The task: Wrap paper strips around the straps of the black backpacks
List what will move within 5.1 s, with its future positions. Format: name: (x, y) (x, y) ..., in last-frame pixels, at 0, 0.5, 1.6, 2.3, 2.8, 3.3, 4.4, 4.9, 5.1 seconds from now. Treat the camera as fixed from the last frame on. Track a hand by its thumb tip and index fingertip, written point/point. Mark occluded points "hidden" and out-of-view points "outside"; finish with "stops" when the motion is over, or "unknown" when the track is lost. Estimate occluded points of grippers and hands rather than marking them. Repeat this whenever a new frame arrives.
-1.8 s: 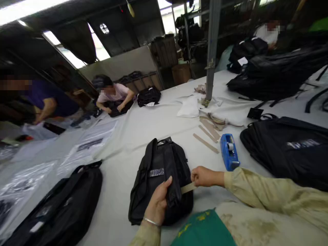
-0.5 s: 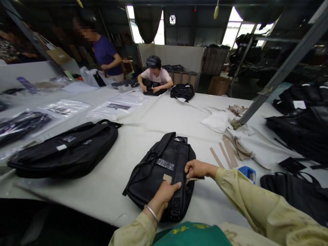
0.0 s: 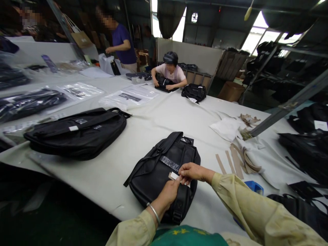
black backpack: (164, 174) (164, 175) (170, 173) (179, 164) (171, 168) (169, 171) (170, 171) (170, 174) (176, 177)
paper strip: (179, 179) (184, 184) (189, 180) (186, 179) (186, 180) (186, 181) (190, 182) (188, 183) (216, 175)
left hand: (182, 176)/(185, 184) (181, 178)/(181, 178) (186, 180)/(184, 183) (181, 178)/(180, 180) (181, 178)/(181, 180) (185, 181)/(185, 187) (187, 181)/(187, 185) (181, 176)/(180, 182) unknown
right hand: (179, 174)/(180, 175) (175, 179)/(171, 182) (191, 186)/(190, 179) (253, 213)/(252, 214) unknown

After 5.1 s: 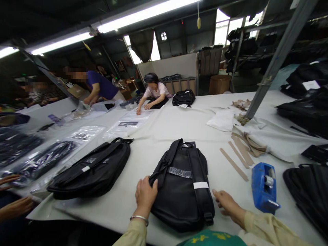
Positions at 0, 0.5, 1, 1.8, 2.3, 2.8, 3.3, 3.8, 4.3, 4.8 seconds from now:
black backpack: (185, 183) (201, 186) (200, 186) (199, 184) (199, 183) (199, 184) (200, 181) (197, 181) (202, 183) (199, 180)
right hand: (210, 190)/(214, 201) (238, 173)/(234, 178) (202, 201)/(196, 199) (176, 178)/(177, 182) (180, 172)/(180, 173) (177, 171)/(179, 171) (178, 197)/(182, 192) (172, 179)/(172, 180) (182, 184)/(177, 165) (176, 187)/(168, 181)

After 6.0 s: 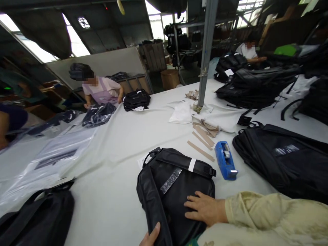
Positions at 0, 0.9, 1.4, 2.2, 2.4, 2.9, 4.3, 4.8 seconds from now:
black backpack: (175, 193) hidden hidden (171, 199) (172, 197) (168, 201) (171, 198) (170, 198)
paper strip: (202, 141) (198, 135) (194, 139) (165, 226) (147, 221) (139, 223) (135, 203) (121, 207)
paper strip: hidden hidden hidden hidden hidden (172, 216) (144, 165) (197, 152)
right hand: (196, 226)/(183, 214) (200, 141)/(199, 141) (200, 141)/(199, 142) (170, 217)/(175, 216) (158, 213)/(162, 215) (141, 207)/(146, 210) (153, 149)/(154, 150) (189, 137)/(188, 132)

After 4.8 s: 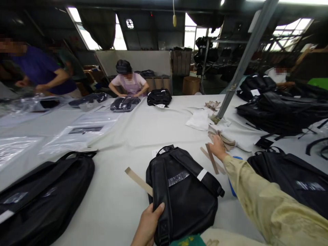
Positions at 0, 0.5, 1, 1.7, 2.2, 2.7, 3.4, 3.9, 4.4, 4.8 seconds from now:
paper strip: (141, 182) (143, 189) (143, 190) (147, 186) (148, 177) (165, 163) (170, 209) (172, 209) (153, 208) (152, 205)
left hand: (166, 203)/(165, 200) (166, 204)/(168, 203) (167, 205)/(168, 201) (168, 206)/(168, 203) (169, 206)/(168, 202) (165, 206)/(166, 203) (163, 211)/(164, 214) (164, 212)/(163, 209) (164, 214)/(164, 210) (157, 205)/(157, 224)
right hand: (209, 142)/(209, 137) (168, 202)/(169, 201) (167, 203)/(165, 197) (166, 202)/(165, 193) (163, 174)/(161, 168) (164, 166)/(162, 168) (168, 208)/(170, 211) (182, 212)/(182, 212) (166, 201)/(165, 198) (152, 204)/(148, 196)

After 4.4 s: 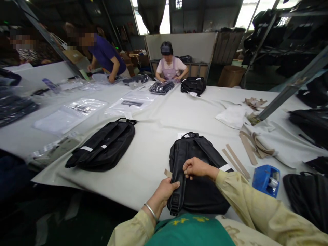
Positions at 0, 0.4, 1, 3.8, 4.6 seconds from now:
paper strip: (173, 176) (172, 173) (180, 180) hidden (180, 179)
left hand: (181, 184)/(180, 181) (177, 175)/(174, 188) (176, 176)/(178, 180) unknown
right hand: (185, 175)/(184, 172) (173, 172)/(170, 166) (170, 176)/(161, 175) unknown

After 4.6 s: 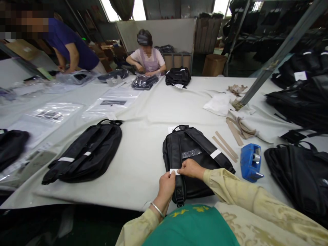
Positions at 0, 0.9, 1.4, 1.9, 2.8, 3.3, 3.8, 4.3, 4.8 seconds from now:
paper strip: (175, 172) (188, 166) (192, 164) (196, 168) (204, 169) (207, 174) stops
left hand: (175, 171)/(177, 176) (174, 170)/(176, 172) (177, 169)/(180, 169) (180, 168)/(180, 172) (187, 188)/(194, 196) (178, 188)/(183, 189) (206, 212)/(205, 210) (197, 180)/(197, 179) (201, 181)/(198, 177)
right hand: (178, 172)/(183, 173) (183, 171)/(183, 169) (180, 168)/(181, 170) (179, 166)/(185, 173) (189, 162)/(189, 166) (219, 160)/(221, 165) (224, 189)/(218, 178) (211, 187)/(209, 175) (208, 180)/(205, 172)

